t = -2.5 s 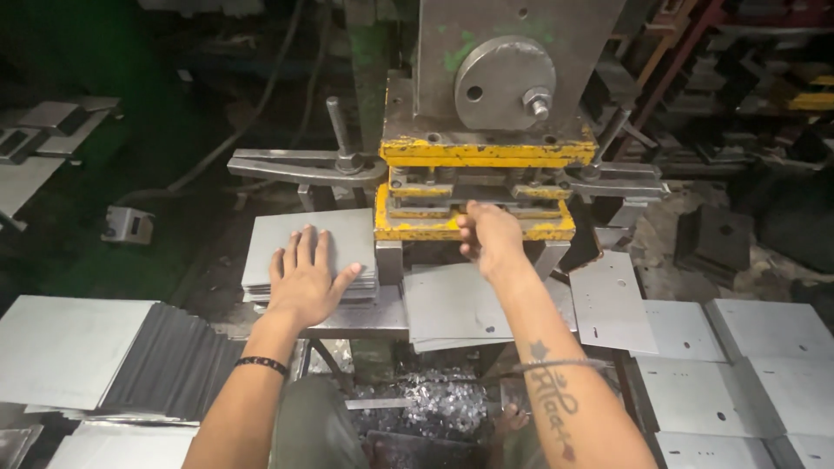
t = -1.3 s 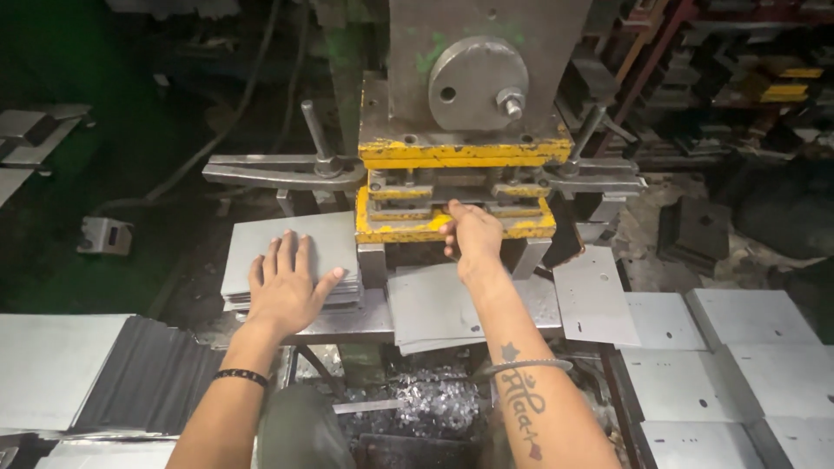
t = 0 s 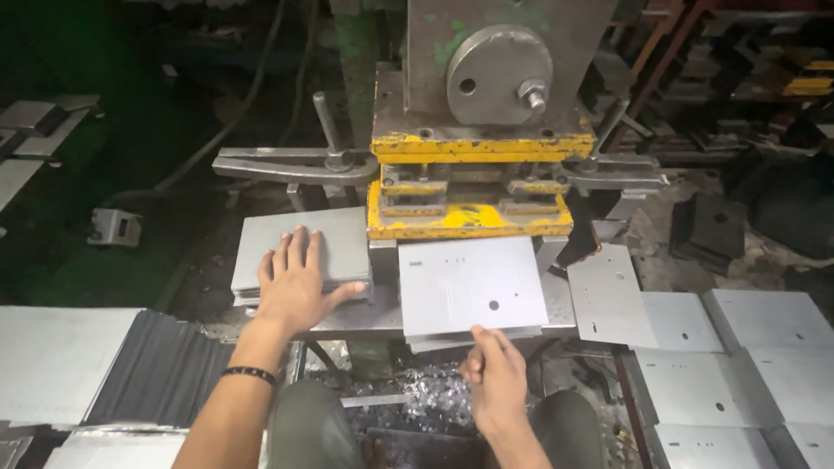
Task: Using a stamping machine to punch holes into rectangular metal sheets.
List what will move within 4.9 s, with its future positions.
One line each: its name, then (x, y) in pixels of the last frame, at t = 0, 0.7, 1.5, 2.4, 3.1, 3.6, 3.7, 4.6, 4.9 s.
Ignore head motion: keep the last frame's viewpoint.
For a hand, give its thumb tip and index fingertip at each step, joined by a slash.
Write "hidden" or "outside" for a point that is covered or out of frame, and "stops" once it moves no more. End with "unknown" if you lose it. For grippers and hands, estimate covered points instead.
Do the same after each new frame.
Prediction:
grey rectangular metal sheet: (302, 248) (298, 206) (269, 200) (269, 197) (286, 250) (283, 251) (281, 248) (274, 247) (273, 247)
left hand: (358, 285)/(312, 228) (278, 244)/(279, 228) (232, 196)/(233, 189) (252, 226)/(254, 215) (229, 283)/(207, 295) (213, 291)/(215, 296) (213, 290)/(215, 296) (182, 275)/(194, 282) (199, 274)/(208, 273)
right hand: (479, 326)/(478, 339) (472, 354)/(462, 372) (468, 361)/(458, 378) (470, 360)/(458, 376) (473, 364)/(463, 381) stops

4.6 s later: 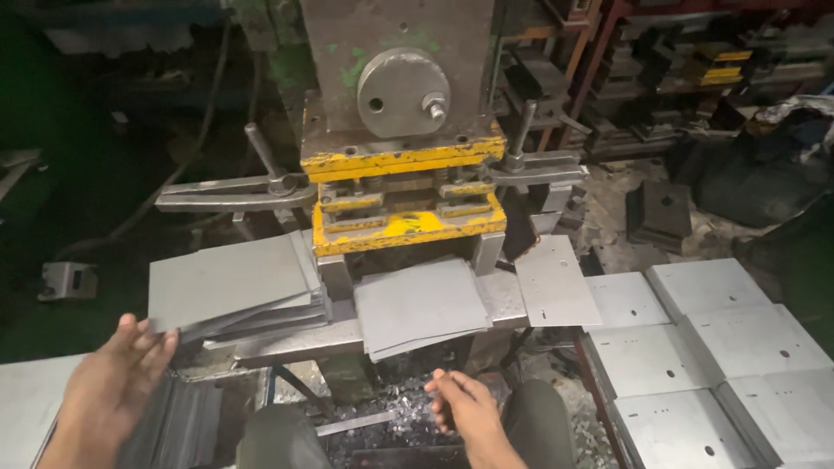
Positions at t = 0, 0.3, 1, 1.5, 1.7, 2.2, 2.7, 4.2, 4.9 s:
grey rectangular metal sheet: (228, 283) (226, 282) (381, 255) (400, 242) (399, 229) (397, 212) (402, 208) (385, 307) (385, 307)
grey rectangular metal sheet: hidden hidden (241, 286) (241, 286) (241, 286) (241, 286) (241, 286) (294, 313) (407, 221)
left hand: (131, 323)/(146, 328) (148, 319)/(159, 318) (305, 290)/(317, 289) (347, 269)/(359, 268) (327, 252)/(343, 254) (310, 302)/(267, 258) (315, 300)/(271, 255) (315, 255)/(288, 268) (311, 297)/(273, 258)
right hand: (439, 374)/(432, 392) (440, 374)/(432, 391) (406, 335)/(394, 314) (414, 278)/(403, 284) (412, 248)/(403, 256) (405, 213)/(400, 215) (407, 209)/(404, 219) (392, 362)/(380, 357) (426, 231)/(421, 234)

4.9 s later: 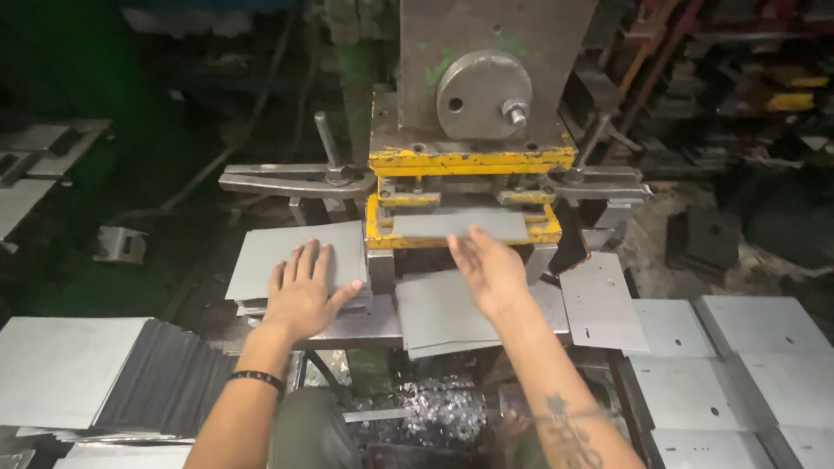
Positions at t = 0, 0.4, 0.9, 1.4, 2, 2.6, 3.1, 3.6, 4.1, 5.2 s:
grey rectangular metal sheet: (459, 223) (464, 216) (463, 215) (462, 214) (467, 230) (463, 305) (449, 310) stops
grey rectangular metal sheet: (297, 262) (297, 262) (297, 262) (297, 262) (297, 262) (306, 243) (471, 268) (470, 256) (467, 211) (462, 208)
left hand: (356, 287)/(322, 244) (357, 288)/(322, 246) (357, 287)/(321, 245) (356, 286)/(320, 244) (360, 290)/(321, 244) (296, 281)/(306, 239) (407, 257)/(430, 251) (414, 261)/(442, 266) (350, 254)/(363, 253) (340, 274)/(311, 247)
right hand: (477, 234)/(470, 236) (464, 212)/(461, 213) (458, 212)/(455, 212) (457, 214)/(452, 221) (472, 246)/(466, 250) (470, 340)/(463, 355) (448, 322)/(442, 318) (472, 300)/(465, 298) (463, 219)/(458, 219) (459, 210)/(454, 217)

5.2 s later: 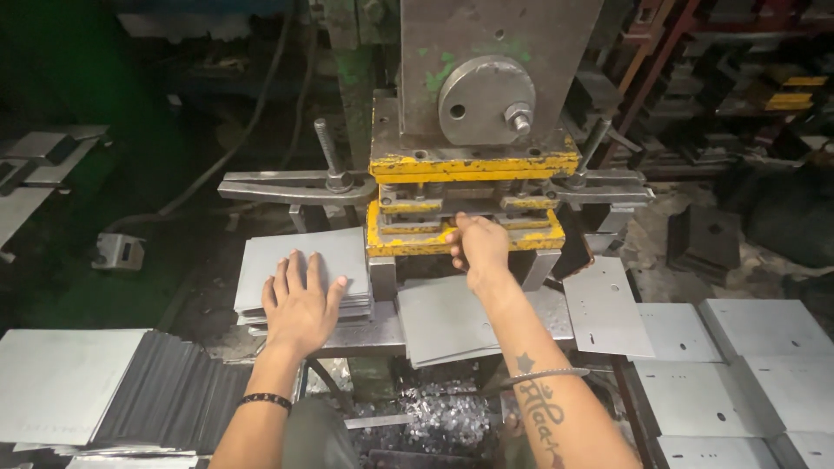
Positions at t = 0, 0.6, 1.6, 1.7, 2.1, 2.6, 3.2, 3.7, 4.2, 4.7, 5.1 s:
grey rectangular metal sheet: (465, 218) (466, 218) (466, 222) (467, 235) (466, 317) (449, 323) stops
grey rectangular metal sheet: (301, 268) (301, 268) (301, 268) (301, 268) (301, 268) (359, 290) (434, 313) (462, 242) (480, 227) (466, 218) (466, 217)
left hand: (340, 282)/(311, 254) (340, 281)/(310, 254) (341, 282)/(310, 254) (340, 281)/(310, 254) (356, 311)/(316, 259) (338, 249)/(310, 277) (333, 280)/(303, 256) (333, 291)/(300, 258) stops
right hand: (461, 216)/(455, 223) (465, 213)/(456, 219) (469, 225)/(471, 233) (471, 247)/(475, 255) (488, 345)/(474, 369) (423, 355)/(409, 348) (480, 334)/(472, 337) (498, 246)/(490, 251) (471, 224)/(462, 227) (476, 218)/(463, 225) (464, 215)/(460, 220)

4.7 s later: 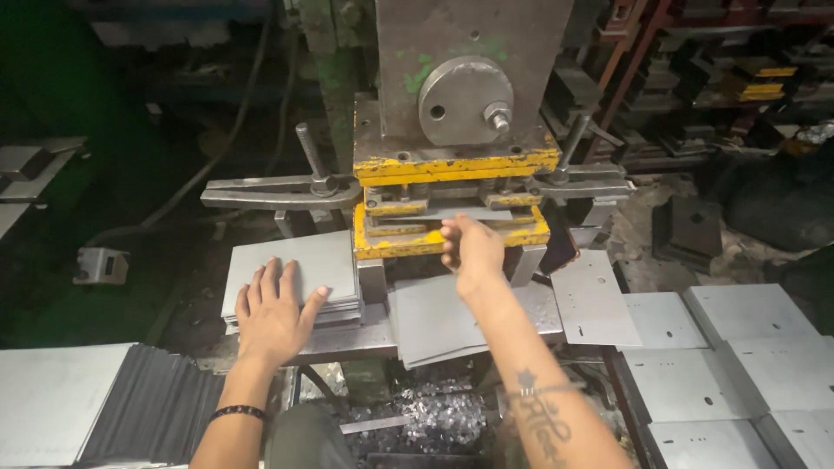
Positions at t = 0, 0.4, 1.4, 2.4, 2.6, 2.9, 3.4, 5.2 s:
grey rectangular metal sheet: (452, 215) (452, 214) (452, 215) (451, 215) (448, 232) (459, 301) (455, 309) (444, 319)
grey rectangular metal sheet: (291, 272) (291, 272) (291, 272) (291, 272) (291, 272) (291, 272) (291, 272) (303, 217)
left hand: (323, 292)/(287, 262) (322, 291)/(287, 261) (321, 291)/(285, 260) (321, 292)/(285, 262) (320, 293)/(285, 263) (319, 291)/(285, 260) (319, 291)/(282, 259) (276, 275)/(275, 252)
right hand: (463, 215)/(450, 222) (451, 212)/(448, 217) (456, 212)/(448, 221) (452, 210)/(450, 215) (454, 244)/(456, 252) (466, 339)/(466, 349) (464, 345)/(458, 367) unknown

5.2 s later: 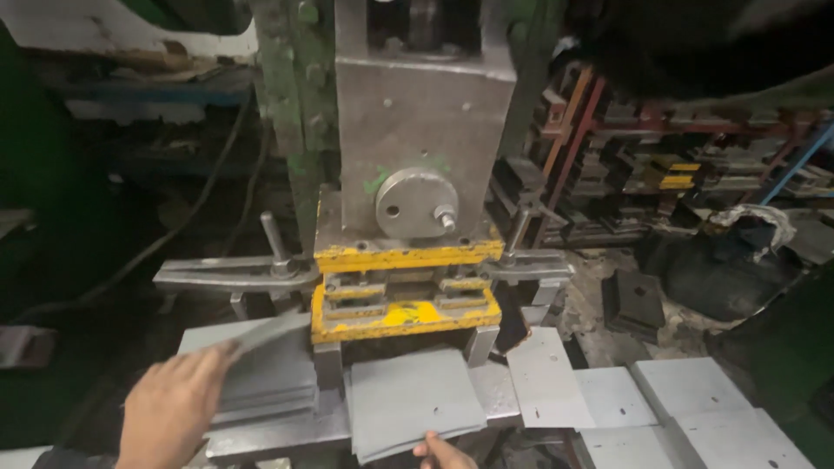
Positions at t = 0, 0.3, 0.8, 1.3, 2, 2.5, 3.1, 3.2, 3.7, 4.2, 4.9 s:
grey rectangular metal sheet: (254, 339) (287, 392) (411, 396) (410, 315) (417, 309) (415, 308) (416, 306) (415, 306) (414, 315) (425, 413) (426, 412)
grey rectangular metal sheet: (261, 369) (261, 369) (261, 369) (261, 369) (261, 369) (261, 369) (261, 369) (261, 369) (261, 369) (261, 369) (241, 383)
left hand: (228, 372)/(230, 347) (253, 335)/(245, 355) (309, 355)/(289, 339) (298, 384)/(263, 350) (297, 384)/(262, 351) (297, 383)/(261, 349) (296, 382)/(260, 350) (296, 383)/(260, 350) (297, 386)/(262, 353) (297, 386)/(264, 351) (259, 433)/(260, 385)

